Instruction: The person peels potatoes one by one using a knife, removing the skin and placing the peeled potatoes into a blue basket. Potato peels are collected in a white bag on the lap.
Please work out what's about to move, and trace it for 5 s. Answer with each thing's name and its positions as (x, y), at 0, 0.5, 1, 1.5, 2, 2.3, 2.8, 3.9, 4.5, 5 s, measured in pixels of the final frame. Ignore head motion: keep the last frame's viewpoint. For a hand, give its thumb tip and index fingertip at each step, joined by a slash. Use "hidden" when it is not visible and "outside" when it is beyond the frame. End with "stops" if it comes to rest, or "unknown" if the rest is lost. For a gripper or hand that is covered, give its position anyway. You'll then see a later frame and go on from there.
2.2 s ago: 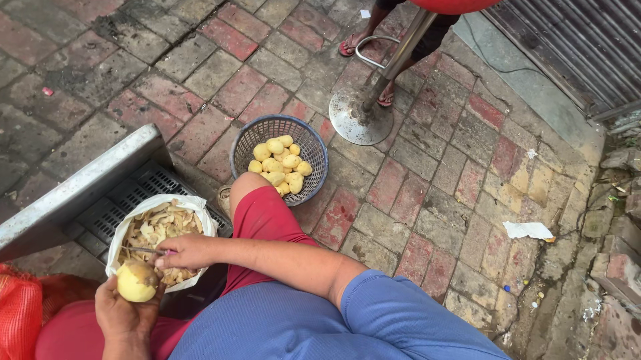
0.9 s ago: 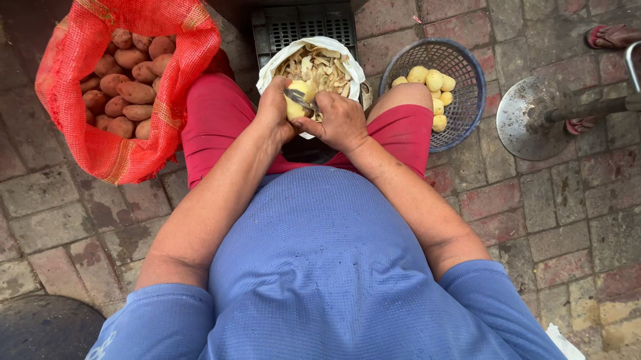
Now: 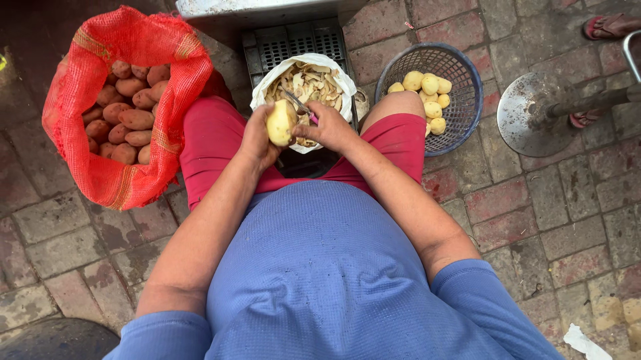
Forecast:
pale yellow peeled potato: (281, 123) (281, 120) (287, 121) (288, 114) (290, 120) (283, 112) (288, 118) (282, 114) (286, 118) (292, 113)
pink-handled peeler knife: (306, 110) (290, 113) (303, 104) (304, 106) (300, 114) (302, 117) (309, 103) (297, 116) (302, 100) (298, 117)
left hand: (270, 105)/(288, 102) (272, 104)/(285, 91) (280, 100)/(293, 88) (280, 88)/(295, 91) (286, 95)/(300, 102) (273, 94)/(290, 96) (278, 101)/(294, 93) (268, 97)/(286, 94) (278, 101)/(288, 100) (278, 96)/(293, 92)
right hand: (292, 132)/(301, 110) (282, 131)/(306, 122) (290, 130)/(316, 114) (288, 142)/(314, 113) (289, 138)/(316, 119) (290, 130)/(310, 121) (291, 140)/(309, 106) (284, 135)/(308, 124) (287, 139)/(313, 111) (286, 139)/(313, 120)

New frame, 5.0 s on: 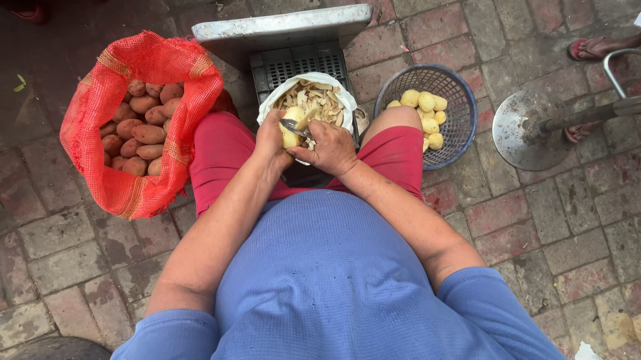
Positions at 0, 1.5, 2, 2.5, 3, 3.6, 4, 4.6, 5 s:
pink-handled peeler knife: (298, 130) (297, 131) (309, 125) (302, 120) (296, 130) (305, 128) (303, 116) (299, 130) (308, 130)
left hand: (280, 111)/(293, 107) (278, 112)/(294, 113) (277, 112)/(293, 117) (281, 123)/(297, 127) (276, 118)/(291, 115) (270, 119)/(292, 116) (280, 120)/(296, 124) (279, 120)/(291, 118) (268, 117)/(286, 117)
right hand: (287, 152)/(312, 133) (289, 150)/(314, 139) (294, 145)/(309, 130) (291, 160)/(314, 122) (284, 153)/(308, 140) (291, 145)/(308, 135) (292, 154)/(314, 120) (287, 161)/(313, 139) (298, 145)/(312, 133)

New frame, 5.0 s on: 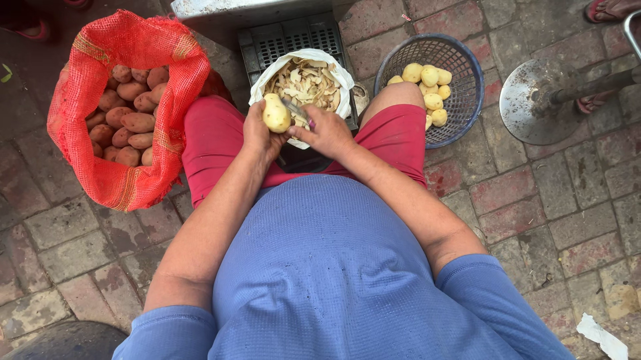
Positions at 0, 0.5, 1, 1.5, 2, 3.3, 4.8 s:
pale yellow peeled potato: (276, 114) (331, 93) hidden hidden hidden hidden hidden
pink-handled peeler knife: (302, 115) (350, 91) (460, 88) (313, 69) (292, 102) (290, 101) (280, 111)
oblong brown-skinned potato: hidden hidden hidden hidden hidden (285, 117) (239, 131)
left hand: (261, 102)/(279, 102) (268, 113)/(275, 101) (139, 124)/(136, 122) (176, 118)/(181, 122) (133, 84)/(147, 83) (265, 91)/(289, 101) (231, 104)/(258, 103)
right hand: (292, 131)/(307, 118) (338, 96)/(344, 88) (444, 76)/(446, 79) (303, 80)/(306, 71) (288, 118)/(293, 102) (279, 138)/(302, 104) (280, 126)/(286, 109)

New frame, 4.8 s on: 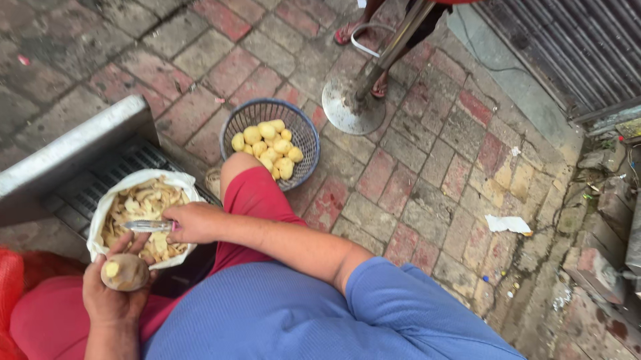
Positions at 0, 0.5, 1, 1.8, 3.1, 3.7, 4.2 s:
pink-handled peeler knife: (160, 226) (156, 215) (189, 212) (166, 219) hidden (172, 220) (163, 213)
oblong brown-skinned potato: (125, 272) (136, 265) (159, 264) (164, 252) (173, 251) (147, 256) (145, 255)
left hand: (99, 253)/(131, 233) (108, 247)/(138, 225) (135, 249)/(155, 235) (147, 233)/(155, 221) (157, 237)/(169, 225) (126, 238)/(147, 221) (124, 239)/(148, 225)
right hand: (168, 239)/(166, 220) (170, 217)/(176, 222) (186, 218)/(202, 212) (175, 230)/(185, 223) (200, 220)/(199, 218) (159, 231)/(192, 221) (167, 231)/(175, 217)

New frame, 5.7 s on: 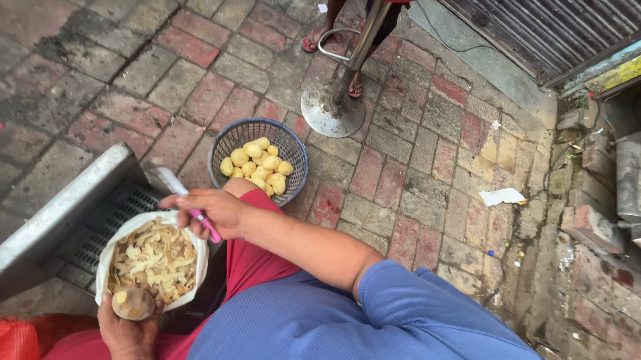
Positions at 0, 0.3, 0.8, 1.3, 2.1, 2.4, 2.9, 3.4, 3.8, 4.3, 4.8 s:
pink-handled peeler knife: (190, 205) (237, 204) (370, 78) (275, 155) (142, 261) (139, 252) (146, 243) (152, 236) (150, 238) (154, 237) (158, 244)
oblong brown-skinned potato: (133, 303) (124, 317) (120, 317) (115, 306) (161, 273) (160, 261) (152, 254) (151, 257) (154, 260) (160, 258) (163, 265)
left hand: (103, 299)/(134, 287) (96, 295)/(127, 282) (84, 295)/(119, 281) (89, 292)/(108, 275) (135, 255)/(162, 249) (124, 261)/(145, 243) (116, 270)/(141, 243) (148, 263)/(144, 248) (168, 261)/(141, 255) (180, 272)/(145, 252) (186, 268)/(146, 260)
right hand: (182, 203)/(164, 208) (236, 209)/(218, 199) (357, 66)/(373, 31) (185, 249)/(172, 232) (141, 298)/(166, 254) (134, 278)/(166, 250) (134, 267)/(169, 245) (138, 257)/(176, 237) (142, 257)/(175, 239) (143, 273)/(166, 232) (150, 264)/(170, 244)

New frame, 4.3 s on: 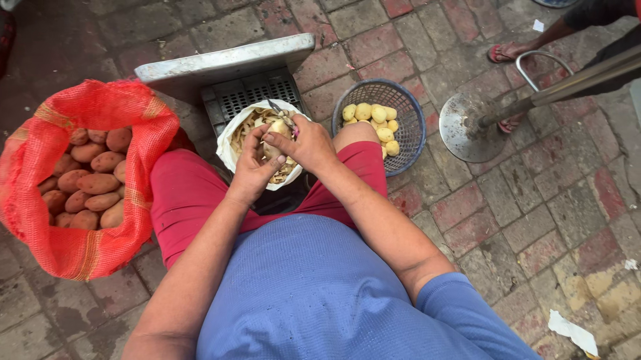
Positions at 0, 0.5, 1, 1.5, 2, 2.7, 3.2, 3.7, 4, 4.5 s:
pink-handled peeler knife: (286, 119) (281, 128) (274, 135) (280, 137) (279, 149) (287, 163) (289, 141) (268, 140) (261, 152) (268, 136)
oblong brown-skinned potato: (277, 138) (269, 146) (261, 157) (253, 156) (253, 160) (246, 163) (250, 160) (259, 166) (254, 165) (259, 159)
left hand: (285, 159)/(269, 126) (284, 160)/(261, 133) (261, 153)/(261, 141) (247, 151)/(261, 142) (251, 152)/(262, 149) (236, 154)/(257, 145) (239, 149)/(257, 149) (251, 152)/(262, 150) (242, 145)/(255, 145) (249, 142)/(262, 138)
right hand: (267, 139)/(292, 123) (270, 137)/(284, 134) (278, 141)/(277, 144) (278, 151)/(279, 144) (282, 155)/(278, 157) (290, 155)/(280, 166) (292, 145)/(286, 149) (263, 178)/(281, 144) (256, 181)/(279, 156) (261, 174)/(283, 144)

